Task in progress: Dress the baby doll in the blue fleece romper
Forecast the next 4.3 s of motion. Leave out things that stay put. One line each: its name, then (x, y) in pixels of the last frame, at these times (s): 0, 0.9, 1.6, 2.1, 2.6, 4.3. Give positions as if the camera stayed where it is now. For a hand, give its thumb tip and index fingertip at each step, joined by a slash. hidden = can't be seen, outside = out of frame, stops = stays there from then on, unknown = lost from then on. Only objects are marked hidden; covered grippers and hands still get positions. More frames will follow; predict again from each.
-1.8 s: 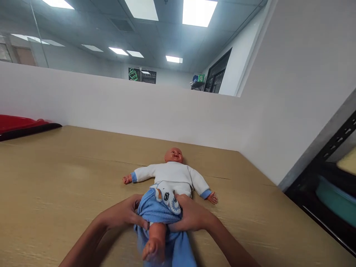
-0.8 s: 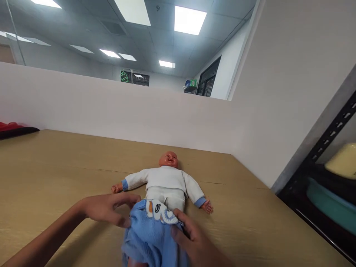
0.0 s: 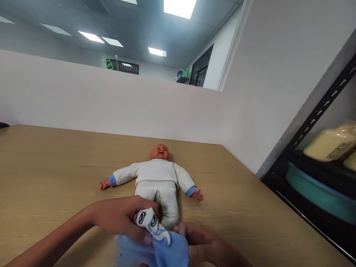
blue fleece romper: (154, 245) (150, 250) (153, 251) (156, 243) (174, 254) (146, 265)
left hand: (151, 250)/(156, 228) outside/(152, 250) (155, 234)/(154, 229) (155, 226)/(144, 230) outside/(172, 234) outside/(140, 248)
right hand: outside/(182, 253) (165, 265)/(167, 256) outside/(167, 254) (177, 236)/(171, 231) unknown

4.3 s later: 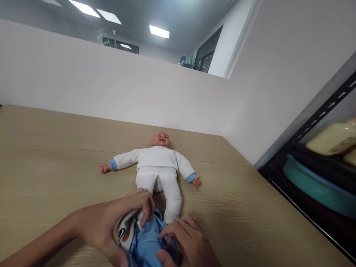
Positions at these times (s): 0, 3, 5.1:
blue fleece romper: (147, 241) (101, 234) (122, 237)
left hand: outside/(141, 226) (111, 174)/(109, 177) (111, 190)/(116, 189)
right hand: (158, 253)/(162, 243) (100, 257)/(115, 225) unknown

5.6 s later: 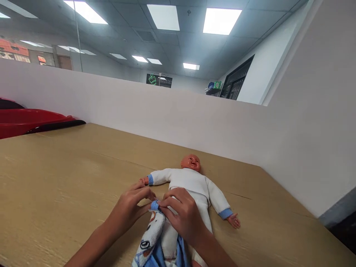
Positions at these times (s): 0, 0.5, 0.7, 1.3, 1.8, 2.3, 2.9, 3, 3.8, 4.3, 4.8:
blue fleece romper: (156, 246) (157, 243) (158, 248) outside outside (195, 254) (173, 244) (165, 247) outside outside outside
left hand: (155, 201)/(152, 204) (157, 206)/(162, 201) (157, 201)/(159, 201) outside outside (186, 210)/(187, 205) (181, 193)/(179, 195) (179, 187)/(177, 198) outside/(165, 260) outside/(168, 266) (166, 266)/(170, 256)
right hand: (162, 204)/(159, 206) (170, 205)/(165, 201) (170, 203)/(167, 198) outside outside (193, 198)/(194, 197) (189, 193)/(186, 208) (187, 203)/(188, 215) outside/(187, 257) outside (185, 264)/(185, 263)

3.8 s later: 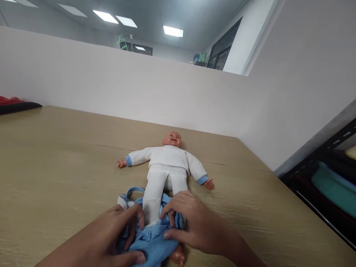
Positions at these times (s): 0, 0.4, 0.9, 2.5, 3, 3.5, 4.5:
blue fleece romper: (150, 236) (149, 242) (146, 244) (181, 236) (174, 237) (179, 228) (151, 241)
left hand: (143, 248)/(143, 229) (137, 249)/(144, 234) (141, 235)/(146, 225) unknown
right hand: (162, 241)/(162, 224) (158, 249)/(165, 235) (160, 229)/(158, 229) (188, 229)/(185, 222) (189, 248)/(189, 227) (200, 201)/(205, 208) (169, 253)/(173, 238)

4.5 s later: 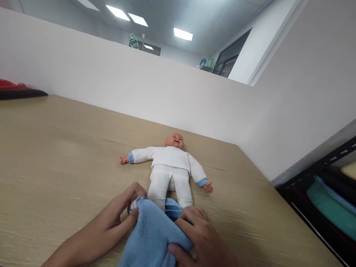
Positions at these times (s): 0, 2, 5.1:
blue fleece romper: (153, 236) outside outside
right hand: (168, 250)/(173, 236) outside outside

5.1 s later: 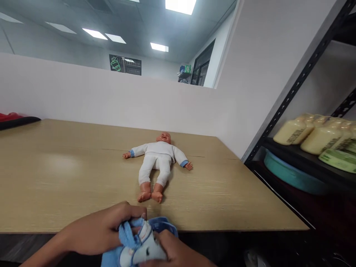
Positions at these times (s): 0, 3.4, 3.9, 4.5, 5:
blue fleece romper: (139, 243) (146, 194) (143, 196) (146, 183) (144, 186)
right hand: outside/(133, 252) (149, 201)/(148, 184) (150, 204)/(148, 190) (158, 183)/(151, 174) (158, 202)/(160, 203)

